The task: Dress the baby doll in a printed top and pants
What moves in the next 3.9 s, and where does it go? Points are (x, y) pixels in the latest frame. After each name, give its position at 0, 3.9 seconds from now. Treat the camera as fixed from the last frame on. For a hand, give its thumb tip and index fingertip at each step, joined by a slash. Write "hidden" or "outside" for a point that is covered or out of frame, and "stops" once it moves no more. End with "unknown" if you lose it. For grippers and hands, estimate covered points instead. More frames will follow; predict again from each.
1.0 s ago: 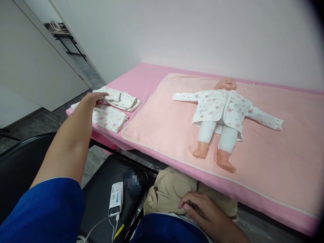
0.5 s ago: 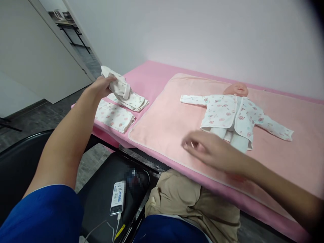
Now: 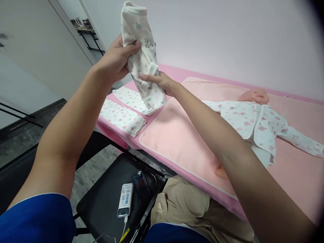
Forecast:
white baby top with green print: (143, 57) (134, 96)
pink-printed baby pants: (122, 117) (302, 118)
left hand: (144, 47)/(145, 39) outside
right hand: (139, 73)/(140, 75) outside

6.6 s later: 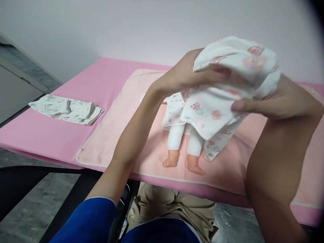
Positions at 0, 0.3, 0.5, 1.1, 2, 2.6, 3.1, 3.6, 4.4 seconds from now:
pink-printed baby pants: (225, 91) (226, 85) (221, 111) (182, 165) (179, 151) (187, 147) (190, 146) (190, 144) (194, 147)
left hand: (222, 71)/(223, 70) (221, 56)/(224, 60) (220, 98)/(209, 99) (180, 178)/(178, 166) (169, 152)/(171, 150) (192, 143)/(184, 136) (189, 146)/(193, 142) (191, 133)/(198, 132) (195, 140)/(200, 136)
right hand: (232, 104)/(213, 85) (237, 105)/(215, 86) (234, 130)/(211, 113) (189, 174)/(185, 161) (187, 155)/(187, 155) (194, 149)/(193, 140) (204, 138)/(197, 138) (203, 162)/(190, 143) (203, 158)/(201, 152)

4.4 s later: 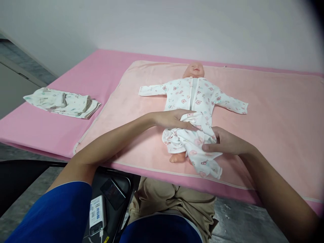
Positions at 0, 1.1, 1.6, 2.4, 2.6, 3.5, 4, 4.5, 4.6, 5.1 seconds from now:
pink-printed baby pants: (194, 140) (194, 141) (194, 136) (200, 128) (205, 143) (208, 146) (209, 149) (202, 137) (201, 135) (195, 144)
left hand: (195, 132)/(201, 129) (188, 139)/(191, 139) (191, 136)/(190, 135) (198, 143)/(202, 134) (198, 150)/(194, 148) (201, 156)/(208, 138) (200, 156)/(207, 142) (193, 145)/(206, 132) (197, 148)/(199, 131) (190, 112)/(184, 107)
right hand: (203, 151)/(201, 145) (208, 149)/(191, 142) (207, 152)/(198, 149) (205, 140)/(205, 134) (204, 163)/(207, 158) (215, 160)/(215, 164) (216, 164)/(213, 161) (210, 151)/(210, 148) (211, 152)/(210, 147) (195, 119)/(205, 117)

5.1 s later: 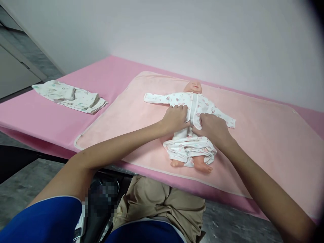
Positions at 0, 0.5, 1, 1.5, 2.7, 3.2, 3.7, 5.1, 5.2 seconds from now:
pink-printed baby pants: (190, 150) (190, 150) (189, 153) (193, 147) (190, 135) (190, 129) (189, 126) (189, 122) (188, 122)
pink-printed baby top: (192, 107) (192, 114) (167, 98) stops
baby doll: (191, 122) (191, 122) (191, 122) (191, 122) (191, 113) (191, 111) (191, 110) stops
left hand: (189, 120)/(184, 115) (155, 103)/(150, 110) (188, 151)/(184, 146) (194, 132)/(188, 128) (184, 108)/(175, 117) (188, 99)/(181, 106) (185, 94)/(186, 105) (190, 88)/(181, 95) (192, 91)/(184, 95)
right hand: (192, 127)/(201, 126) (230, 134)/(232, 142) (193, 143)/(191, 146) (201, 130)/(202, 135) (208, 115)/(203, 118) (200, 110)/(207, 119) (207, 105)/(201, 111) (203, 94)/(203, 101) (200, 95)/(203, 101)

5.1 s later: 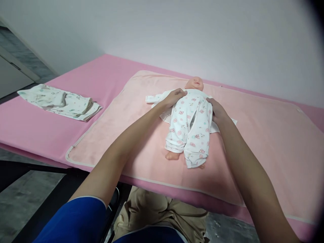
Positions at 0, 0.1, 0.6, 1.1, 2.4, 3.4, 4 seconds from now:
pink-printed baby pants: (191, 126) (190, 126) (189, 125) (189, 120) (192, 129) (188, 133) (190, 131)
left hand: (192, 90)/(182, 97) (193, 93)/(185, 97) (194, 92)/(189, 94) (165, 136)/(168, 130) (188, 162)/(184, 157) (171, 123)/(169, 125) (176, 128)/(174, 131)
right hand: (205, 96)/(205, 103) (202, 96)/(206, 103) (200, 95)/(204, 101) (180, 155)/(179, 150) (205, 170)/(207, 167) (208, 136)/(211, 139) (209, 135)/(213, 141)

